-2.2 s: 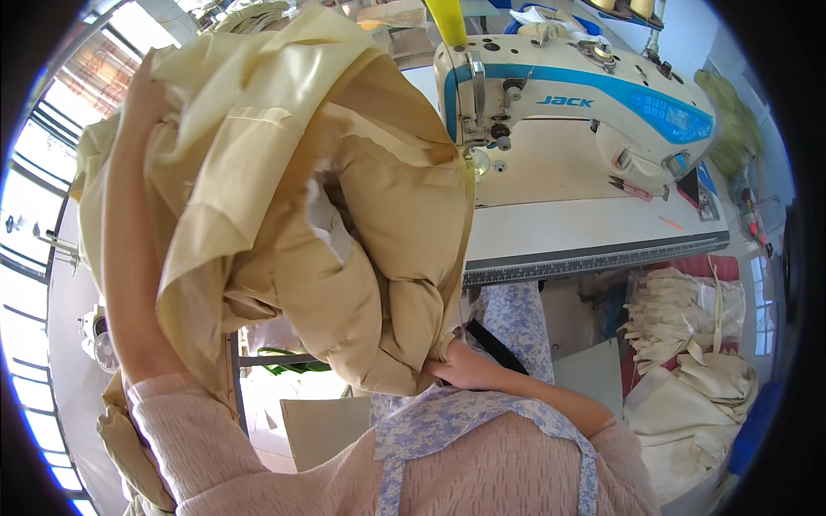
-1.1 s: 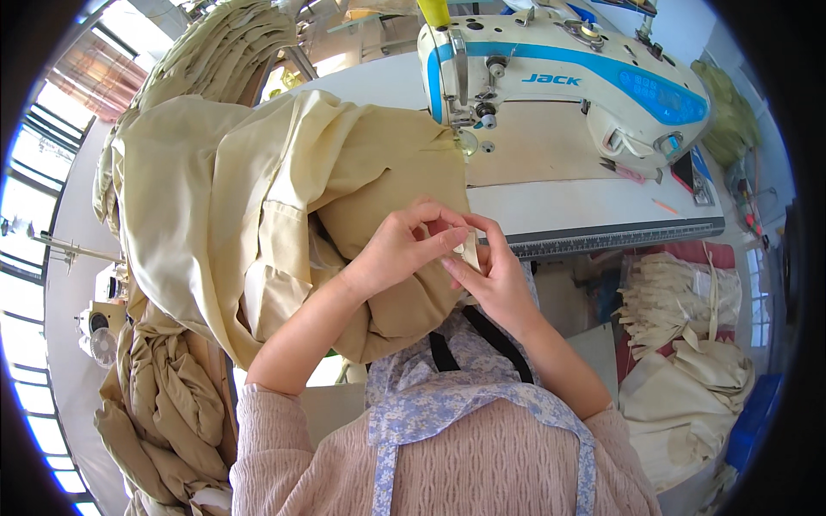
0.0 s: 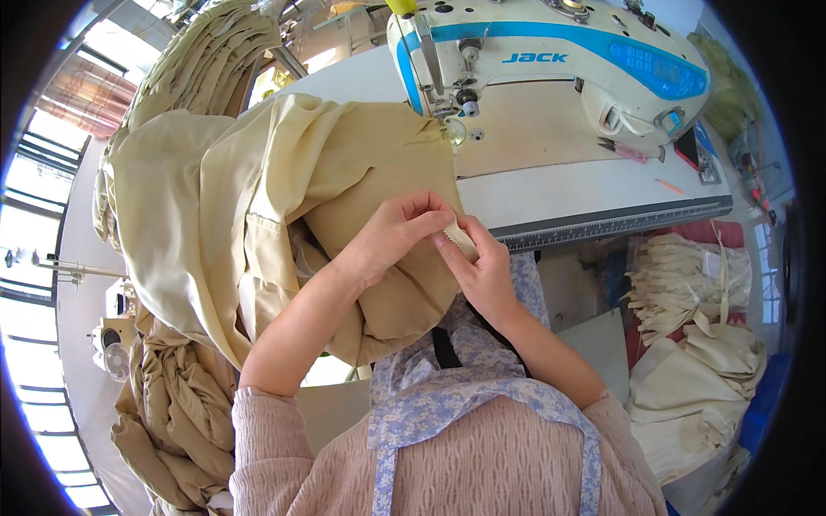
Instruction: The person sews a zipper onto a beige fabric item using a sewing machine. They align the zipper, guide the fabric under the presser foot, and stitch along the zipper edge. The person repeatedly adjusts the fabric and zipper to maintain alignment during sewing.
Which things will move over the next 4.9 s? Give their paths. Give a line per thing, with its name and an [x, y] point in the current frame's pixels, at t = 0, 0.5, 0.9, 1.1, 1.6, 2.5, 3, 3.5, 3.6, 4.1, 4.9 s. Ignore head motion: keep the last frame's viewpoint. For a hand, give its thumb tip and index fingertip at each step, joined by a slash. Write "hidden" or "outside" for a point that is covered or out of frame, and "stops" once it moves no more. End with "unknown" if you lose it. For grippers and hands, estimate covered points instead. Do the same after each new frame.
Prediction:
cream zipper: [460, 240] [471, 243] [446, 236] [446, 241] [446, 235] [447, 240] [448, 243] [452, 247] stops
left hand: [447, 215]/[449, 223] [462, 220]/[464, 226] [430, 143]/[424, 147] [440, 148]/[435, 149] [437, 154]/[430, 153] [439, 159]/[432, 157] [441, 165]/[433, 159] [445, 184]/[444, 170] [448, 206]/[444, 178] [448, 230]/[443, 179] [448, 235]/[444, 178]
right hand: [437, 241]/[442, 217] [458, 247]/[447, 237] [444, 328]/[433, 329] [443, 328]/[431, 320] [455, 300]/[454, 301] [454, 316]/[465, 322] [454, 323]/[467, 328] stops

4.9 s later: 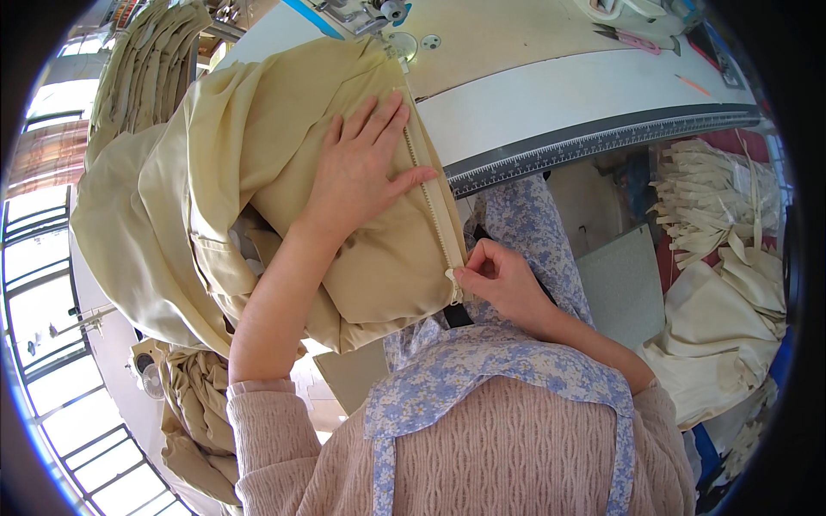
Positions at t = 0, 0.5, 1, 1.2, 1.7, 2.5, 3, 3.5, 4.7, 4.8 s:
beige padded jacket: [258, 191] [255, 202] [259, 203] [256, 202] [252, 181] [255, 162] [256, 163] [255, 161] [249, 185] [248, 184]
cream zipper: [432, 191] [437, 187] [441, 167] [432, 146] [438, 138] [435, 122] [433, 119] [435, 122] [379, 156] [392, 151]
left hand: [424, 171]/[403, 105] [431, 170]/[405, 107] [441, 172]/[407, 107] [444, 173]/[408, 106] [452, 181]/[415, 112] [440, 138]/[400, 75] [437, 133]/[396, 70] [440, 134]/[403, 72] [384, 138]/[376, 118] [397, 136]/[391, 120]
right hand: [454, 272]/[470, 279] [459, 273]/[465, 270] [468, 274]/[476, 269] [473, 221]/[486, 216] [424, 32]/[425, 15] [416, 26]/[417, 18] [415, 20]/[417, 18] [430, 1]/[433, 3] [447, 203]/[431, 191] [452, 202]/[436, 191]

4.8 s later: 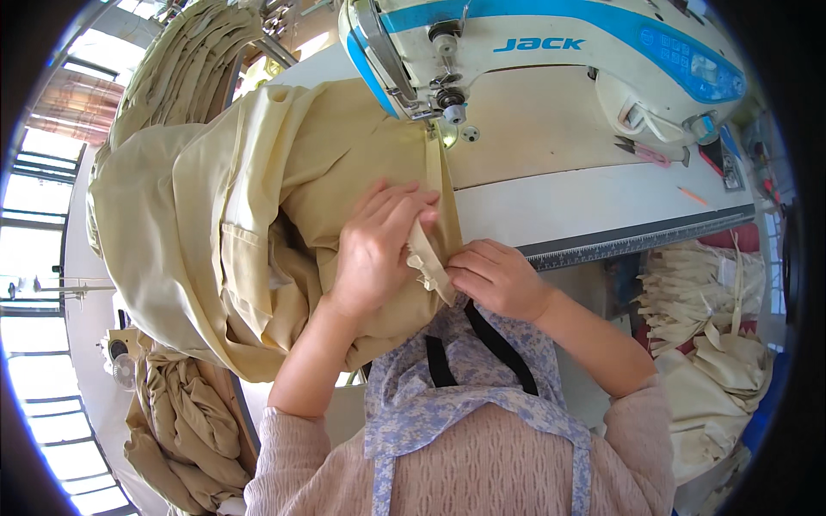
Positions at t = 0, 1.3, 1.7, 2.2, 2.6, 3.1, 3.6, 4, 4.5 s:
beige padded jacket: [277, 226] [282, 199] [271, 186] [284, 183] [287, 182] [282, 182] [269, 183] [248, 211] [225, 209]
cream zipper: [421, 235] [449, 210] [436, 192] [441, 197] [443, 198] [437, 193] [433, 200] [427, 219] [427, 219]
left hand: [428, 221]/[425, 206] [446, 217]/[447, 203] [433, 186]/[436, 167] [424, 239]/[437, 211] [421, 241]/[443, 211] [425, 208]/[438, 189] [420, 177]/[436, 153] [266, 288]/[242, 264] [199, 301]/[202, 294]
right hand: [460, 285]/[448, 274] [457, 290]/[455, 281] [446, 256]/[443, 247] [456, 272]/[458, 263] [459, 274]/[461, 266] [448, 238]/[453, 232] [444, 195]/[448, 189] [439, 314]/[423, 304] [323, 246]/[259, 238]

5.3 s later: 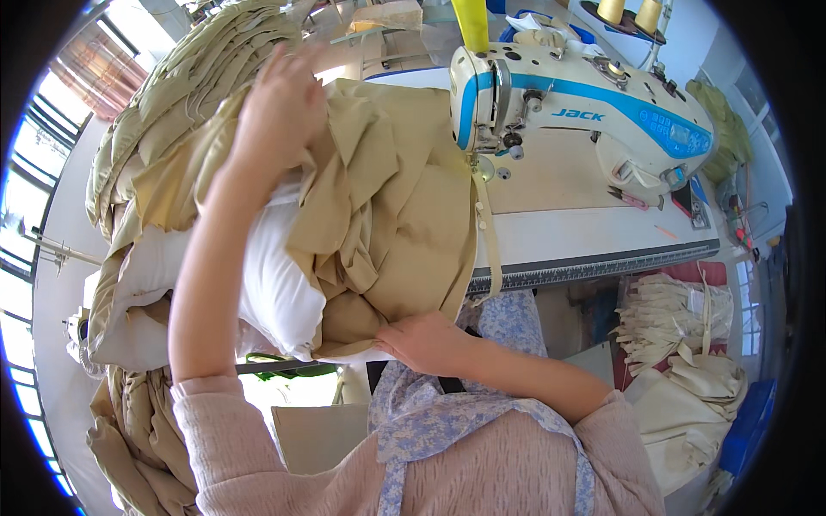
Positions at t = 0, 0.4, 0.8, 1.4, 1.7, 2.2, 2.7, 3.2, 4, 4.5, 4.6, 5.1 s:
cream zipper: [489, 235] [489, 235] [497, 251] [470, 250] [465, 253] [469, 256] [469, 251] [468, 253] [479, 251] [477, 248] [477, 250] [466, 248]
left hand: [315, 98]/[311, 65] [385, 239]/[394, 209] [454, 264]/[467, 208] [444, 209]/[462, 190] [444, 204]/[452, 193] [449, 203]/[446, 201] [445, 175]/[439, 175] [442, 166]/[435, 166] [455, 227]/[456, 225] [447, 215]/[447, 211] [445, 210]/[443, 206] [441, 163]/[433, 155]
right hand: [374, 353]/[388, 346] [447, 343]/[447, 337] [494, 307]/[479, 321] [460, 306]/[439, 322] [444, 318]/[429, 332] [450, 320]/[436, 335] [460, 320]/[444, 335] [461, 320]/[445, 335] [472, 310]/[451, 329] [475, 313]/[455, 330] [472, 315]/[453, 332] [462, 322]/[443, 335]

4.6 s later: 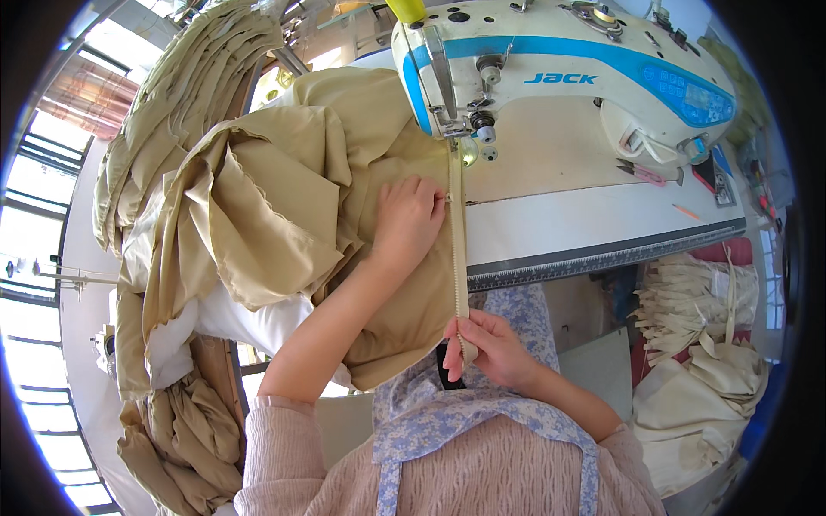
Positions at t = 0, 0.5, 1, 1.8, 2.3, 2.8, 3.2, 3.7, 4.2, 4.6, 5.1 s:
beige padded jacket: [297, 222] [295, 226] [308, 221] [314, 212] [318, 206] [317, 204] [318, 195] [322, 197] [318, 199] [314, 182] [315, 178]
cream zipper: [460, 252] [455, 245] [432, 259] [466, 240] [452, 240] [463, 234] [461, 220] [466, 237] [472, 237] [465, 215] [469, 222]
left hand: [437, 199]/[434, 196] [434, 146]/[425, 137] [423, 246]/[438, 212] [465, 249]/[459, 239] [456, 243]/[458, 227] [461, 241]/[460, 231] [454, 216]/[459, 202] [447, 258]/[462, 236] [446, 257]/[468, 232] [445, 211]/[460, 194] [452, 219]/[459, 203]
right hand: [462, 319]/[442, 336] [453, 324]/[435, 337] [455, 340]/[443, 329] [468, 320]/[467, 314] [465, 312]/[468, 306] [472, 309]/[477, 305] [459, 289]/[458, 281] [469, 321]/[471, 316] [469, 318]/[463, 315] [462, 274]/[458, 269] [463, 307]/[454, 302]

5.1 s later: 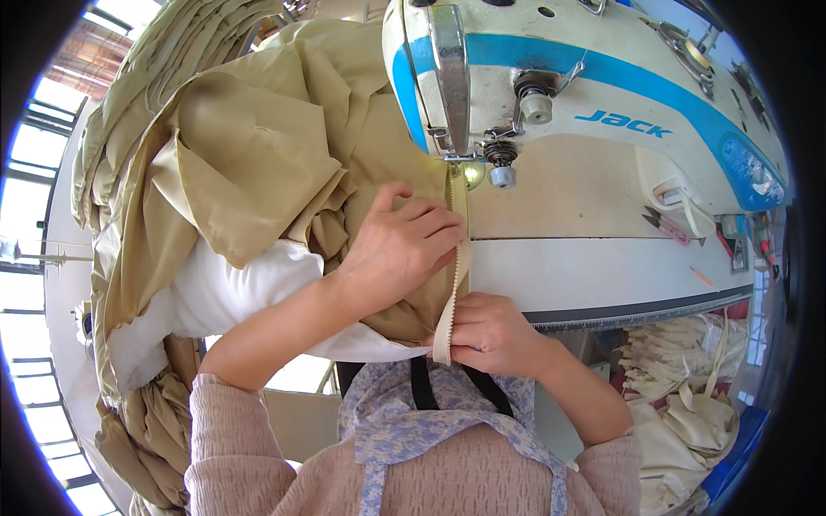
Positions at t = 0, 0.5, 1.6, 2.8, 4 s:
beige padded jacket: [284, 187] [278, 181] [239, 199] [296, 244] [283, 277]
cream zipper: [462, 261] [456, 249] [463, 291] [463, 291] [467, 332]
left hand: [443, 250]/[454, 233] [440, 222]/[458, 208] [155, 360]/[139, 357] [355, 263]/[351, 222] [443, 282]/[484, 240]
right hand: [441, 353]/[432, 346] [437, 321]/[430, 317] [299, 276]/[323, 206] [384, 400]/[384, 395] [451, 403]/[460, 394]

